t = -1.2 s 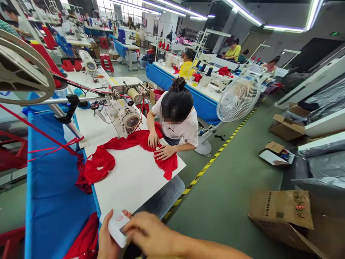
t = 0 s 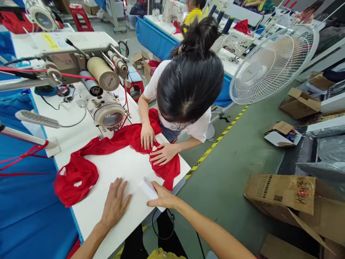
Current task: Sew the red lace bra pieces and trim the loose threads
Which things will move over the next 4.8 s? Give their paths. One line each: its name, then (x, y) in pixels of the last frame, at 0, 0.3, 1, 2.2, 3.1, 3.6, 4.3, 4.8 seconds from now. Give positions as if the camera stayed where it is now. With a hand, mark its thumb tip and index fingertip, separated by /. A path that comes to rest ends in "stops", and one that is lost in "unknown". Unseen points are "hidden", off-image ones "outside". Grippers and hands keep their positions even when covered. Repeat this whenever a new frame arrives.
white power bank with black cable: (151, 194) (149, 194) (149, 194) (148, 194) (149, 193) (148, 193) (144, 196) (143, 196)
right hand: (147, 207)/(147, 189) (146, 209)/(146, 191) (147, 209)/(147, 193) (147, 209)/(147, 193) (148, 210)/(147, 193) (147, 210)/(146, 192) (145, 214)/(144, 194) (144, 214)/(144, 195)

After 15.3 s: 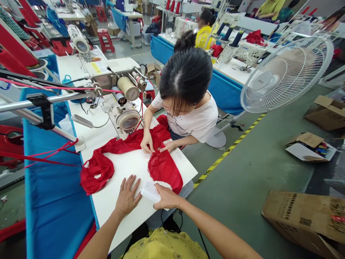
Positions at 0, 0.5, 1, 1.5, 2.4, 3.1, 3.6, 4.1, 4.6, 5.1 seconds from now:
white power bank with black cable: (153, 193) (152, 194) (149, 197) (149, 197) (154, 179) (151, 186) (153, 192) (158, 189) stops
right hand: (155, 209)/(154, 193) (155, 210)/(153, 192) (154, 213)/(150, 194) (154, 213)/(150, 192) (145, 183)/(147, 176) (145, 189)/(147, 184) (147, 197)/(147, 190) (152, 192)/(150, 188) stops

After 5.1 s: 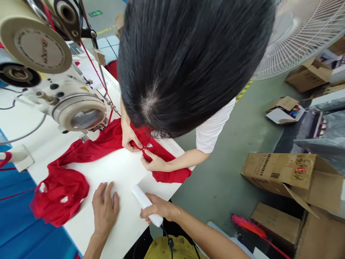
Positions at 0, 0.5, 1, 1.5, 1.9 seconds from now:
white power bank with black cable: (147, 205) (146, 207) (146, 209) (142, 215) (143, 214)
left hand: (116, 192)/(112, 182) (114, 194)/(111, 183) (113, 196)/(110, 186) (111, 199)/(109, 189) (110, 198)/(109, 188)
right hand: (141, 218)/(141, 205) (140, 221)/(139, 207) (138, 224)/(138, 209) (135, 230)/(136, 212) (136, 230)/(136, 213)

